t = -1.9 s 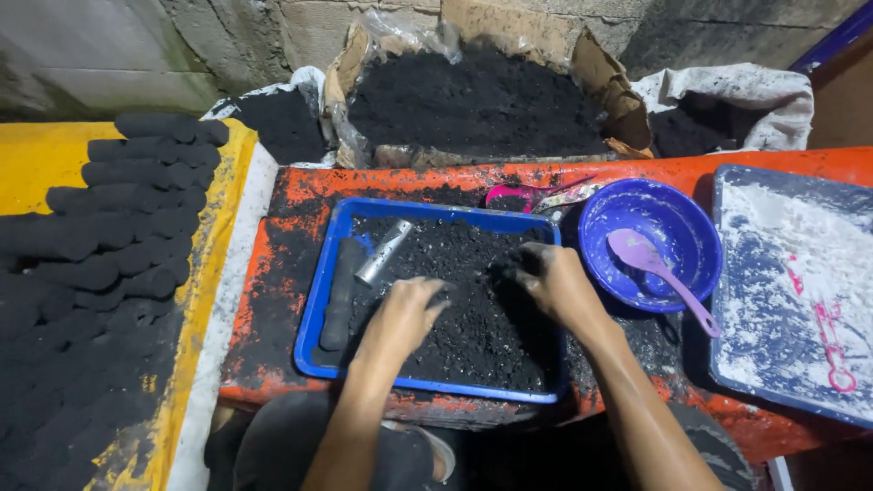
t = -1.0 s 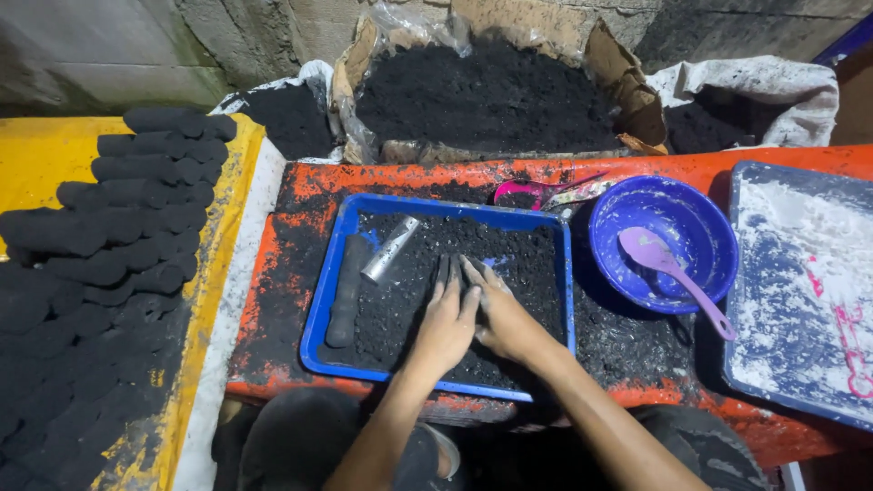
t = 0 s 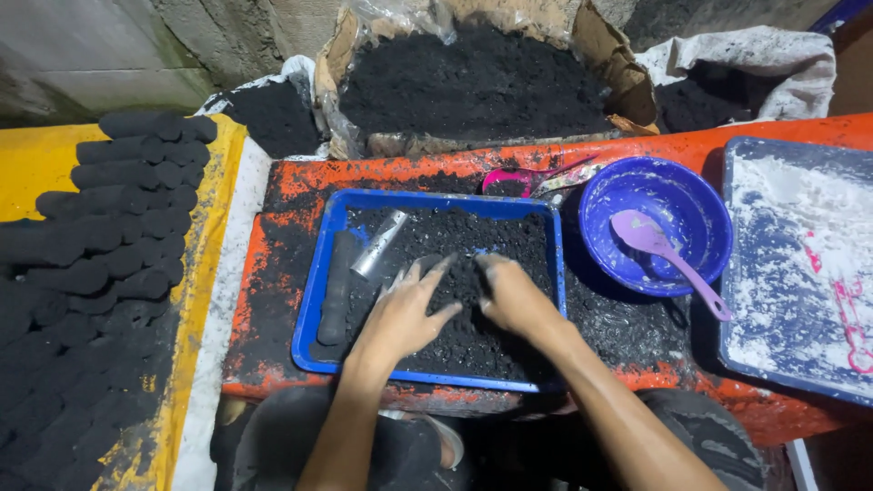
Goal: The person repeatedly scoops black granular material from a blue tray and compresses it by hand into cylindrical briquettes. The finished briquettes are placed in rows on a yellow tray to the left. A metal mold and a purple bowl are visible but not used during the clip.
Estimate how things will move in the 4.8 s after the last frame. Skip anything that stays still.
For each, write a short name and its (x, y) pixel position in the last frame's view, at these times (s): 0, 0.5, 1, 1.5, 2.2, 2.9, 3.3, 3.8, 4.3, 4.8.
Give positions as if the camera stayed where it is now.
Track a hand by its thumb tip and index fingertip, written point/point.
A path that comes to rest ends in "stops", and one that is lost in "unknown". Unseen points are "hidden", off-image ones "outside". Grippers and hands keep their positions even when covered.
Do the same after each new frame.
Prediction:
left hand: (459, 308)/(448, 264) (435, 288)/(426, 271) (434, 287)/(427, 268) (436, 289)/(427, 267) (438, 280)/(424, 255) (470, 262)/(432, 231) (440, 247)/(407, 223) (453, 270)/(424, 240) (443, 255)/(423, 237) (424, 252)/(413, 239)
right hand: (473, 301)/(471, 260) (488, 277)/(490, 243) (495, 336)/(479, 273) (477, 315)/(474, 278) (492, 318)/(495, 260) (467, 307)/(458, 257) (471, 269)/(474, 236) (484, 364)/(485, 255) (457, 315)/(454, 240) (484, 281)/(470, 250)

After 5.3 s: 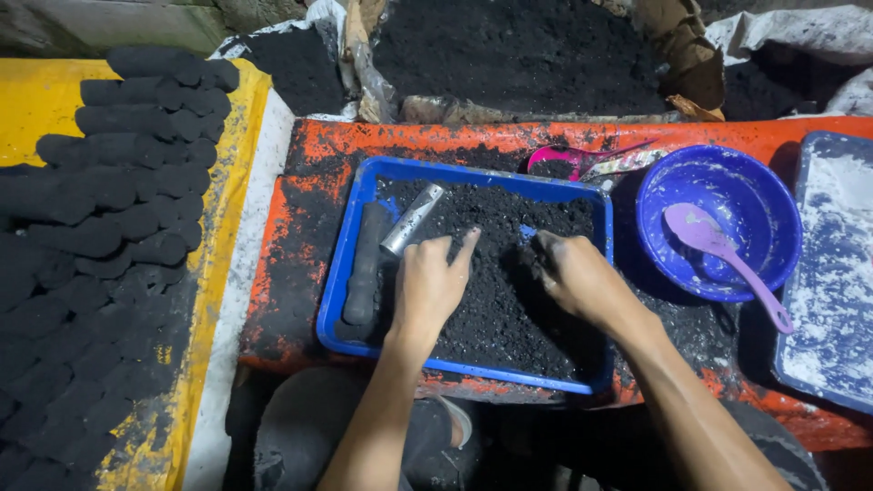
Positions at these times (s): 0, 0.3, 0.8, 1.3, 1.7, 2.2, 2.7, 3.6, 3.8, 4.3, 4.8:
black granular charcoal mixture: (491, 278) (493, 277) (497, 276) (491, 276) (485, 273) (510, 277) (500, 280) (501, 282) (500, 281) (488, 277) (488, 278)
left hand: (474, 234)/(458, 257) (473, 245)/(451, 217) (478, 236)/(463, 233) (490, 241)/(463, 211) (479, 233)/(457, 207) (520, 316)/(503, 249) (487, 303)/(497, 246) (485, 253)/(473, 281) (493, 248)/(477, 242) (483, 247)/(462, 236) (488, 254)/(462, 218)
right hand: (540, 274)/(536, 262) (558, 276)/(553, 234) (551, 277)/(547, 240) (489, 291)/(496, 211) (480, 291)/(479, 238) (606, 309)/(544, 233) (563, 286)/(530, 238) (541, 258)/(541, 244) (552, 263)/(543, 222) (490, 307)/(485, 245) (492, 257)/(498, 228)

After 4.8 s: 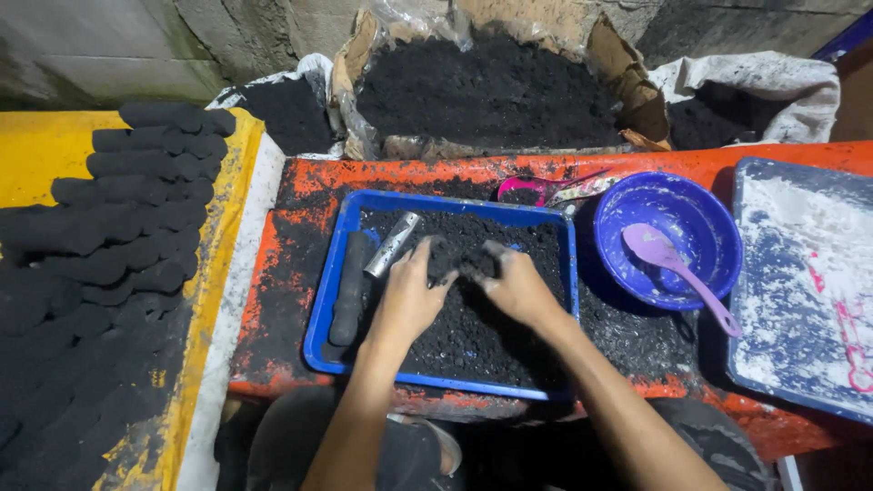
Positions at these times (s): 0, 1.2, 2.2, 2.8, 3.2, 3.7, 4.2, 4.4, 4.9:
black granular charcoal mixture: (464, 296) (487, 338) (475, 302) stops
left hand: (459, 272)/(436, 241) (526, 410)/(495, 332) (482, 298)/(443, 276) (473, 255)/(429, 239) (452, 256)/(421, 254) (457, 273)/(448, 262) (445, 273)/(439, 259) (453, 275)/(443, 292) (450, 282)/(445, 285)
right hand: (468, 278)/(473, 251) (496, 372)/(494, 324) (482, 294)/(493, 270) (496, 235)/(519, 239) (488, 247)/(503, 235) (484, 277)/(486, 274) (498, 274)/(498, 243) (494, 287)/(496, 270) (500, 284)/(501, 270)

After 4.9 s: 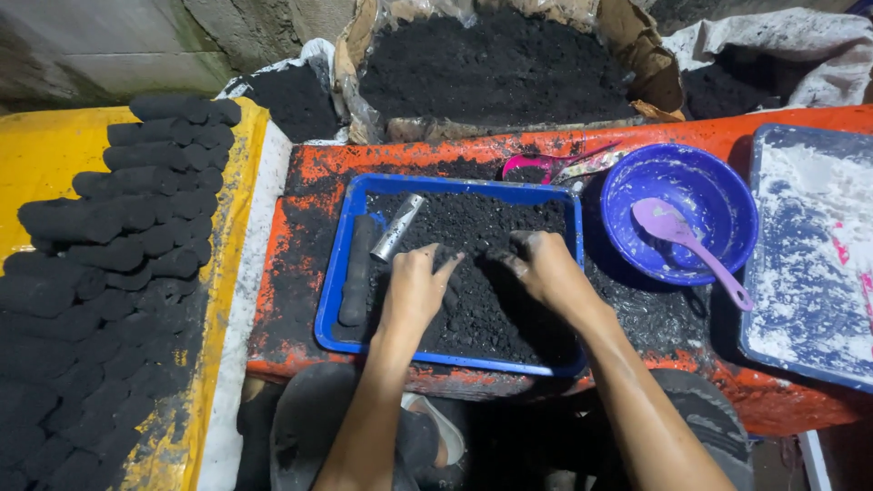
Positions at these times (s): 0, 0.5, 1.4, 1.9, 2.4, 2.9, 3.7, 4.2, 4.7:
left hand: (453, 260)/(449, 264) (452, 256)/(446, 257) (459, 258)/(448, 268) (454, 260)/(436, 236) (445, 250)/(428, 239) (445, 245)/(437, 259) (465, 312)/(441, 273) (448, 290)/(439, 261) (451, 264)/(439, 243)
right hand: (504, 262)/(506, 248) (501, 272)/(497, 253) (508, 281)/(510, 273) (465, 330)/(473, 313) (465, 312)/(471, 286) (482, 270)/(480, 255) (524, 334)/(526, 320) (490, 271)/(492, 254) (472, 261)/(469, 254)

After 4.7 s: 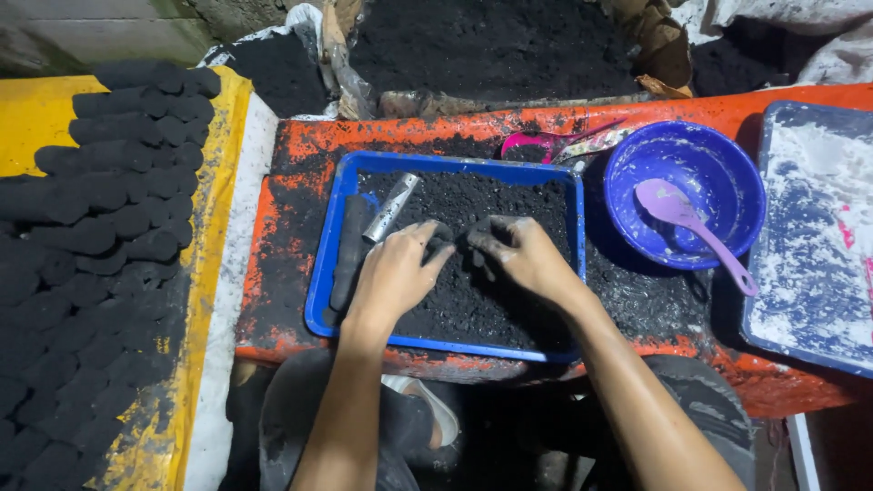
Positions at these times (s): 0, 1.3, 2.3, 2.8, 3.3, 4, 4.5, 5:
left hand: (447, 246)/(435, 224) (445, 265)/(436, 236) (444, 235)/(434, 208) (442, 226)/(417, 196) (450, 237)/(431, 205) (446, 241)/(434, 217) (447, 251)/(437, 225) (446, 249)/(436, 226)
right hand: (470, 243)/(467, 236) (490, 253)/(487, 233) (499, 237)/(497, 219) (485, 268)/(482, 224) (472, 335)/(482, 318) (490, 250)/(491, 225) (479, 336)/(488, 310) (483, 252)/(483, 242)

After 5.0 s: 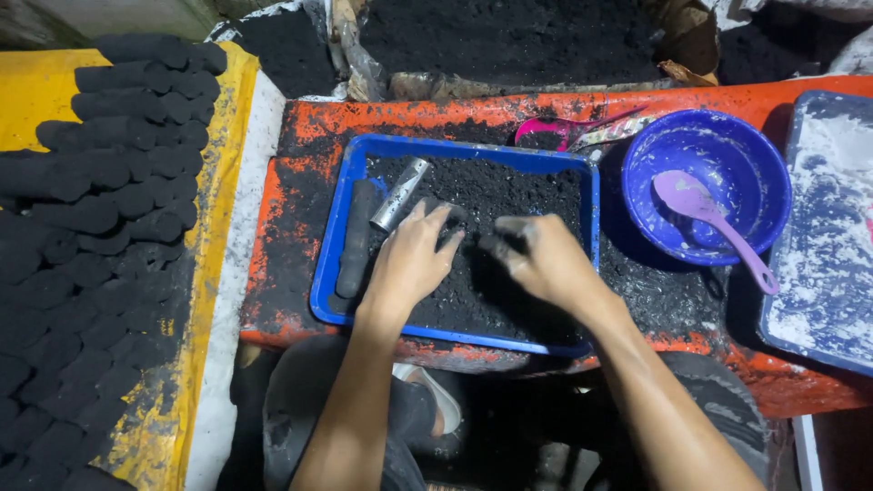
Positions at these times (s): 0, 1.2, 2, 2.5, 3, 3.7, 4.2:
left hand: (458, 238)/(448, 213) (474, 281)/(457, 220) (475, 301)/(479, 263) (463, 234)/(459, 220) (471, 221)/(460, 231) (477, 212)/(451, 219) (462, 223)/(451, 219)
right hand: (496, 241)/(496, 232) (546, 289)/(542, 234) (531, 247)/(534, 217) (527, 244)/(530, 212) (520, 249)/(521, 220) (488, 268)/(481, 222) (508, 225)/(516, 199)

